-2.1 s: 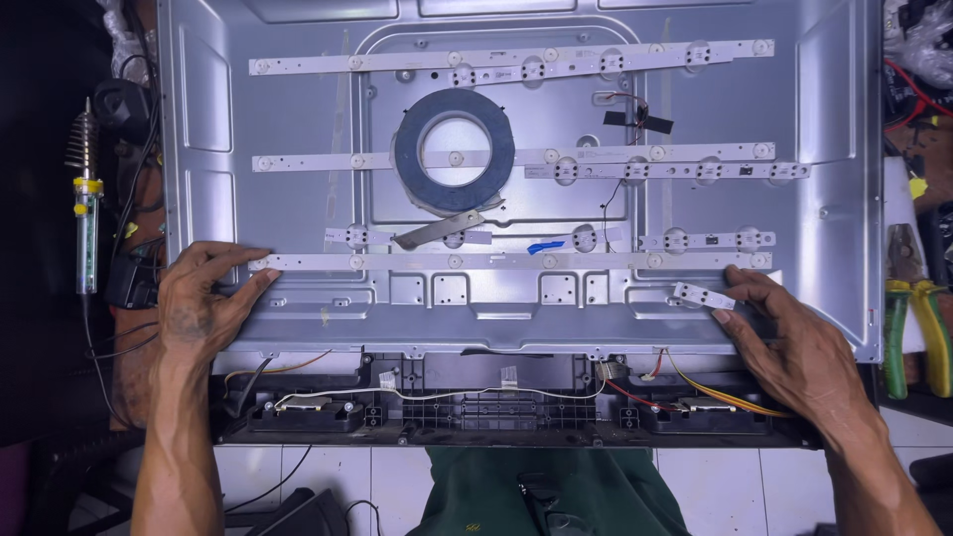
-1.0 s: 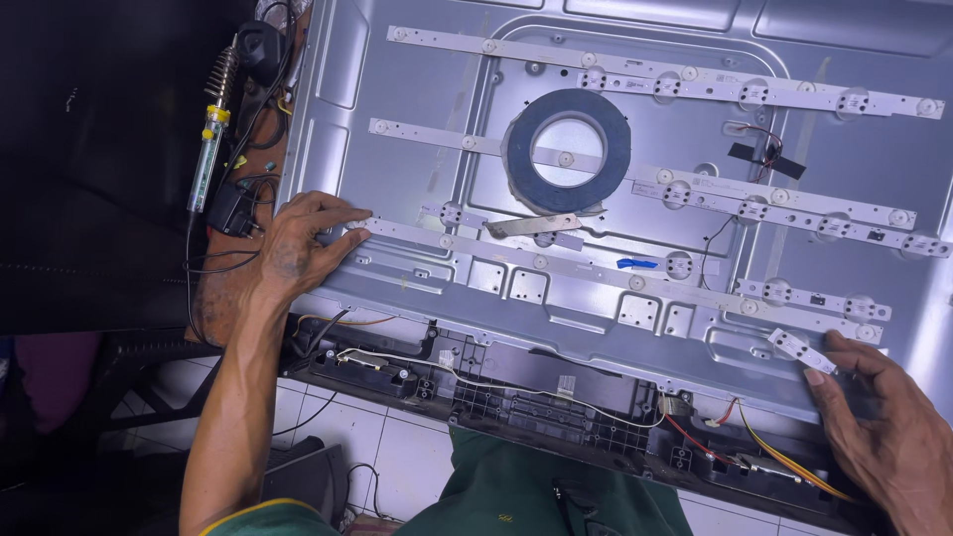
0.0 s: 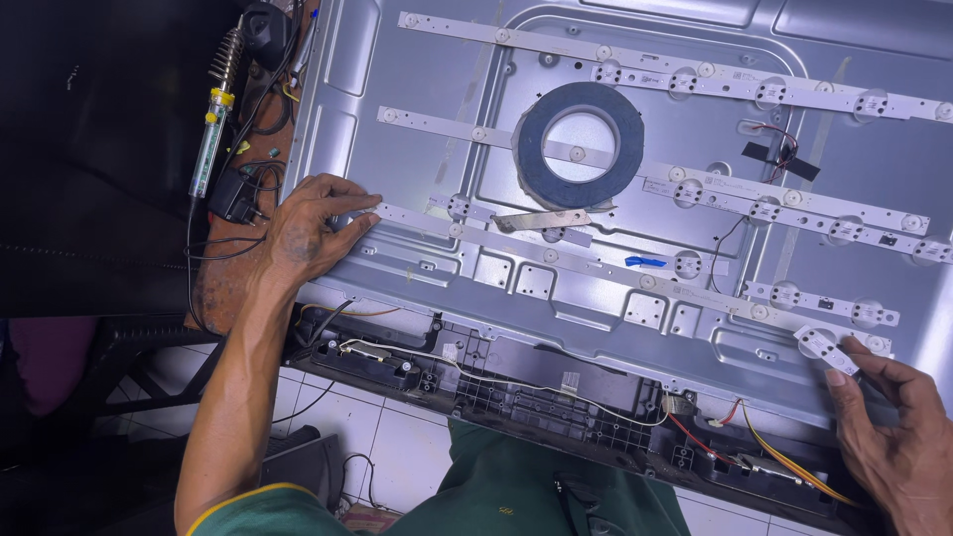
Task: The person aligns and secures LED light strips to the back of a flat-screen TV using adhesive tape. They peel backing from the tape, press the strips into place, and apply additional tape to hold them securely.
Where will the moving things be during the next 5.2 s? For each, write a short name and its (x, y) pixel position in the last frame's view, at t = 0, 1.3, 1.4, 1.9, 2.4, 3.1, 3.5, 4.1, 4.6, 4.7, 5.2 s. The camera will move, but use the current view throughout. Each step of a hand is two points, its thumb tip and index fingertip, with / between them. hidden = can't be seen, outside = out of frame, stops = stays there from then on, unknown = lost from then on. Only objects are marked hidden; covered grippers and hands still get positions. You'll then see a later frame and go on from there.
short LED strip piece with one lens: (826, 350) (829, 348) (833, 346) (901, 332) (928, 337) (928, 342) (935, 348) (891, 345) (916, 321) (896, 311) (876, 292)
right hand: (835, 375)/(859, 361) (839, 373)/(861, 360) (844, 372)/(866, 359) (904, 357)/(920, 354) (921, 358)/(938, 355) outside outside (933, 355)/(936, 356) outside (935, 321)/(944, 318) (915, 287)/(916, 293)

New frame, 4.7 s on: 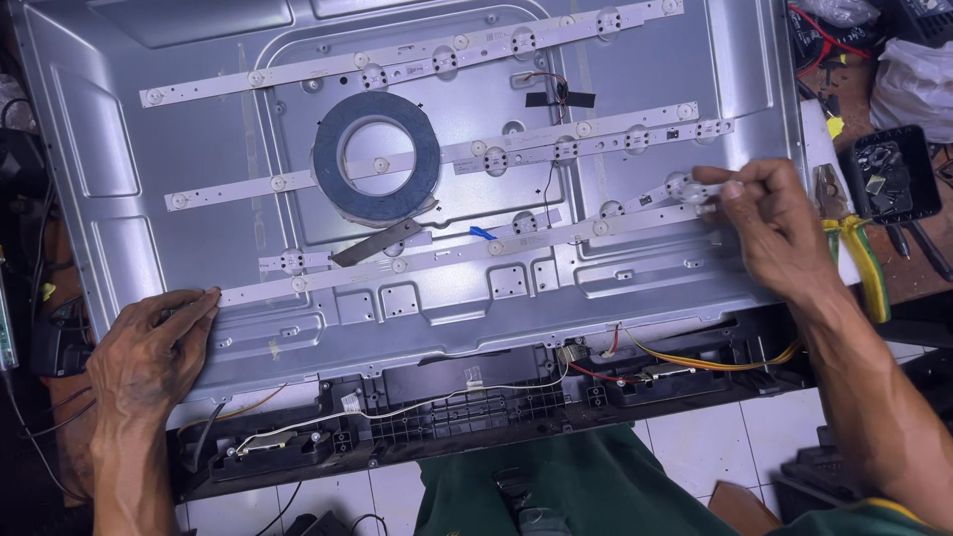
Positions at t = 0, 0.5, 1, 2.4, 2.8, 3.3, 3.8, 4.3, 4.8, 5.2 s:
short LED strip piece with one lens: (700, 192) (677, 183) (649, 210) (663, 207) (724, 234) (735, 209) (728, 210) (659, 209) (343, 315) (260, 336)
long white LED strip: (462, 253) (460, 256) (461, 269) (461, 271) (461, 269) (462, 259) (462, 256) (446, 270) (403, 276) (403, 276)
LED strip segment with two lenses: (643, 199) (640, 200) (634, 211) (617, 173) stops
left hand: (209, 306)/(212, 296) (209, 306)/(214, 296) (209, 306)/(214, 296) (210, 305)/(213, 295) (209, 308)/(212, 294) (212, 307)/(213, 295) (210, 306)/(211, 294) (218, 307)/(207, 279) (174, 344)/(144, 313) (216, 374)/(189, 346)
right hand: (728, 189)/(737, 183) (700, 167)/(707, 170) (670, 198)/(675, 199) (693, 195)/(692, 201) (757, 224)/(760, 230) (767, 201)/(775, 203) (761, 203)/(767, 203) (693, 203)/(703, 193) (363, 315)/(360, 293) (279, 322)/(285, 304)

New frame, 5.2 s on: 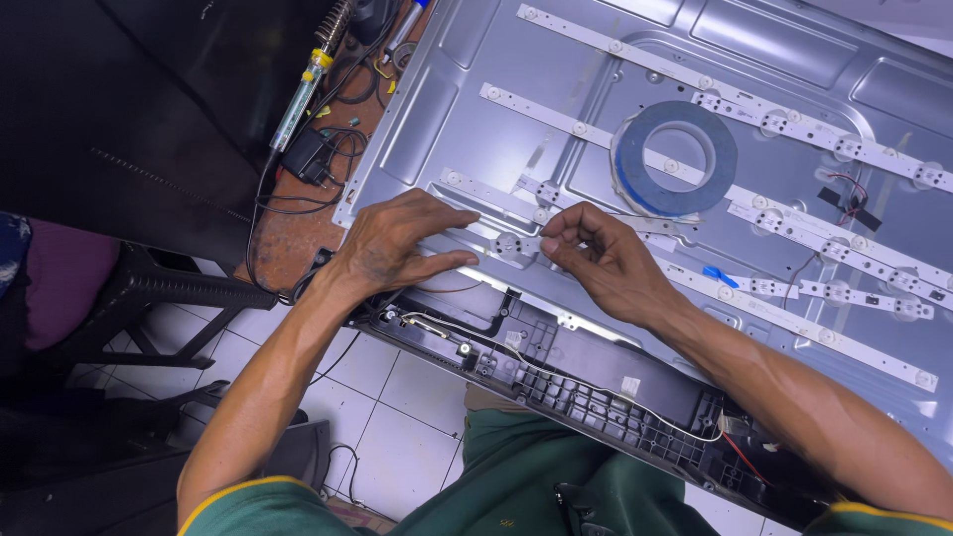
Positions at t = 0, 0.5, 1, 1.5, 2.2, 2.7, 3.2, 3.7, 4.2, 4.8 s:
short LED strip piece with one lens: (515, 246) (506, 217) (484, 166) (481, 174) (470, 182) (480, 175) (491, 169) (494, 168) (478, 180) (464, 186)
left hand: (471, 253)/(475, 219) (481, 223)/(490, 207) (462, 171)/(467, 148) (446, 195)/(457, 159) (449, 193)/(454, 170) (450, 195)/(456, 171) (460, 196)/(461, 178) stops
right hand: (547, 245)/(547, 234) (527, 230)/(530, 215) (504, 182)/(506, 169) (496, 191)/(504, 182) (487, 198)/(491, 186) (497, 190)/(502, 182) (507, 185)/(514, 176) (511, 184)/(515, 175) (494, 199)/(503, 188) (483, 203)/(491, 192)

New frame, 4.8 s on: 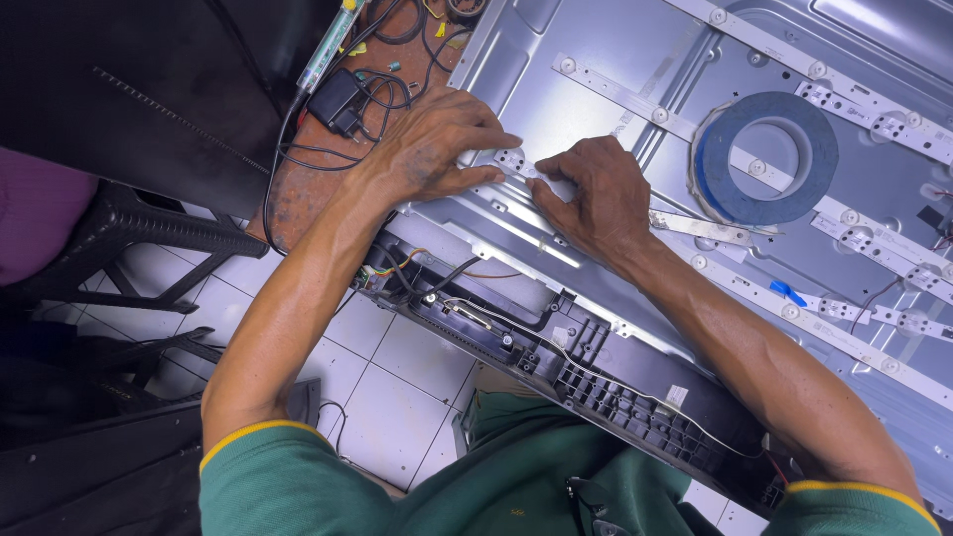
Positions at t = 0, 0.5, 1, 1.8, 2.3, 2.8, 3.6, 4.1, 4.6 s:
long white LED strip: (740, 286) (739, 282) (739, 285) (740, 287) (743, 305) (741, 304) (741, 304) (743, 304) (749, 310)
left hand: (502, 177)/(515, 149) (506, 171)/(514, 142) (511, 170)/(518, 143) (508, 162)/(518, 131) (504, 171)/(513, 144) (500, 173)/(511, 147) (501, 178)/(514, 151) (498, 179)/(516, 128) (488, 173)/(520, 140)
right hand: (533, 182)/(542, 171) (550, 198)/(571, 173) (555, 199)/(575, 183) (558, 203)/(575, 190) (551, 236)/(565, 206) (541, 230)/(553, 195) (537, 176)/(538, 164) (549, 226)/(555, 199) (558, 214)/(567, 206)

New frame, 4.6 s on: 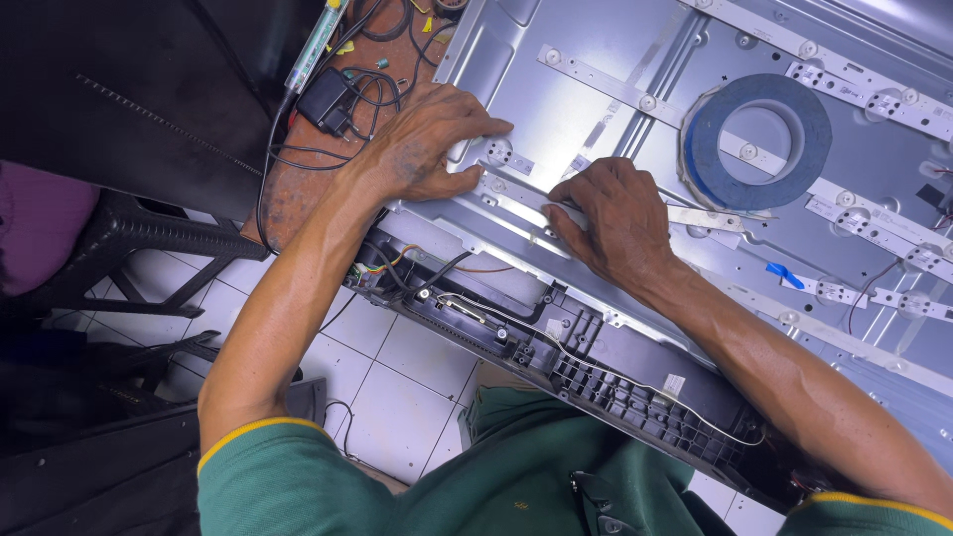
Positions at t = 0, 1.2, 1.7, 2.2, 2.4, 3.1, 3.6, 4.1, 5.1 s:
short LED strip piece with one lens: (506, 155) (498, 172) (496, 181) (496, 180) (496, 181) (502, 176) (511, 154) stops
long white LED strip: (742, 296) (754, 277) (740, 286) (742, 286) (740, 285) (740, 278) stops
left hand: (477, 167)/(507, 133) (488, 184)/(491, 160) (481, 194)/(492, 169) (484, 195)/(493, 169) (486, 195)/(492, 170) (490, 191)/(502, 161) (498, 167)/(509, 139) stops
right hand: (549, 206)/(557, 198) (568, 178)/(572, 141) (553, 196)/(548, 170) (553, 200)/(548, 168) (560, 187)/(548, 171) (557, 186)/(543, 169) (557, 185)/(541, 169) (557, 184)/(543, 169) (548, 190)/(545, 168)

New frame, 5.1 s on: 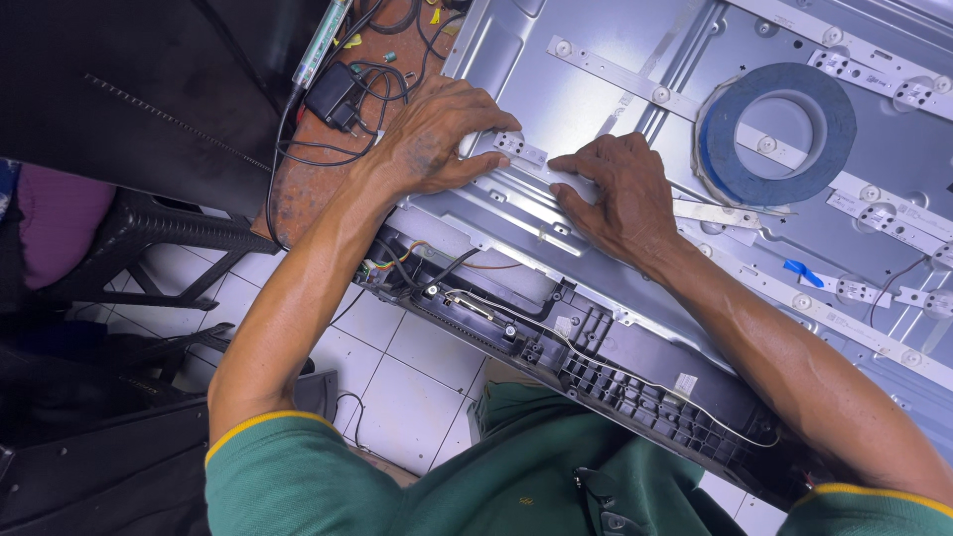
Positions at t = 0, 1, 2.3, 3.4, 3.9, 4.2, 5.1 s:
long white LED strip: (750, 275) (754, 299) stops
right hand: (556, 185)/(554, 162) (551, 196)/(541, 168) (552, 192)/(539, 167) (551, 191)/(536, 171) (541, 196)/(535, 166) (541, 198)/(534, 169) (548, 208)/(542, 167)

